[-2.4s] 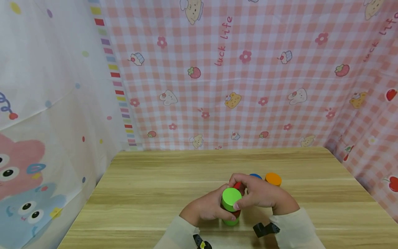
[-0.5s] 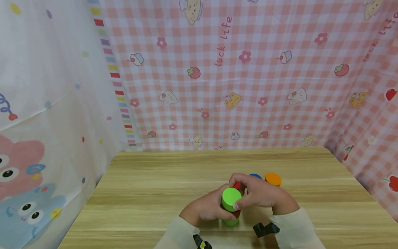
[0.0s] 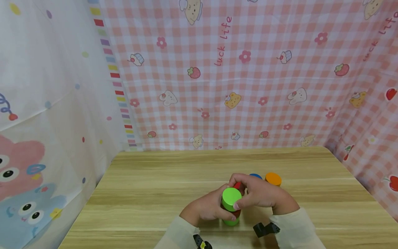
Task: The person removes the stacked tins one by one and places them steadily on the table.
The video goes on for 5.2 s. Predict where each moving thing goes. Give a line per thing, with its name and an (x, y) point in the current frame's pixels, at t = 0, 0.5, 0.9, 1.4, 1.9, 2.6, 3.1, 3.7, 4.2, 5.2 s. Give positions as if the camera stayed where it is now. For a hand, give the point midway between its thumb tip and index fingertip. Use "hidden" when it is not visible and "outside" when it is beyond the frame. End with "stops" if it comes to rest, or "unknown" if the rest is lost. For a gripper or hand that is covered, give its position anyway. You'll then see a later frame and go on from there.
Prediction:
round green tin: (231, 199) (232, 199) (231, 199) (231, 199) (232, 199) (233, 198) (238, 195) (241, 192) (245, 190) (250, 187)
right hand: (230, 195) (230, 195) (230, 195) (229, 195) (229, 194) (230, 193) (234, 190) (238, 187) (241, 185) (246, 183)

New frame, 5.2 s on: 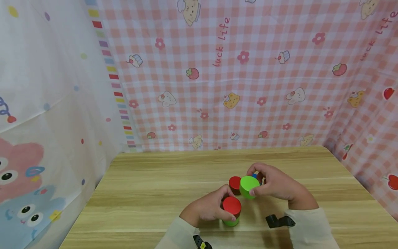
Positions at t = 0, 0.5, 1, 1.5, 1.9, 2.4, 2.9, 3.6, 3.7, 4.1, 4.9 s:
round green tin: (249, 187) (251, 185) (253, 185) (253, 185) (254, 184) (255, 183) (257, 182) (260, 181) (260, 182) (262, 180) (266, 179)
right hand: (245, 183) (248, 181) (249, 180) (250, 180) (250, 179) (252, 179) (254, 178) (255, 177) (256, 177) (257, 176) (261, 174)

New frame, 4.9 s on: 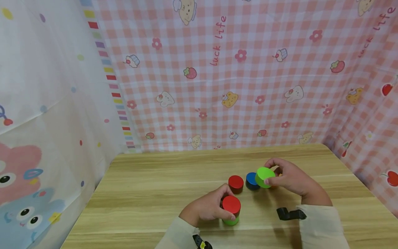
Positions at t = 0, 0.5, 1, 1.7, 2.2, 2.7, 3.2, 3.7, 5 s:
round green tin: (265, 178) (268, 176) (271, 175) (276, 174) (280, 173) (282, 173) (283, 171) stops
right hand: (260, 173) (263, 172) (265, 170) (270, 169) (273, 169) (275, 168) (277, 167) stops

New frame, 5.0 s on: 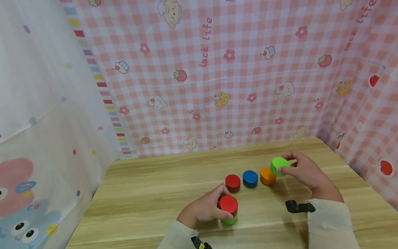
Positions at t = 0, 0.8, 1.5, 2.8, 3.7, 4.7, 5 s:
round green tin: (280, 167) (285, 164) (287, 169) (285, 174) stops
right hand: (273, 162) (279, 160) (282, 164) (281, 168) (264, 153) (240, 165) (236, 171)

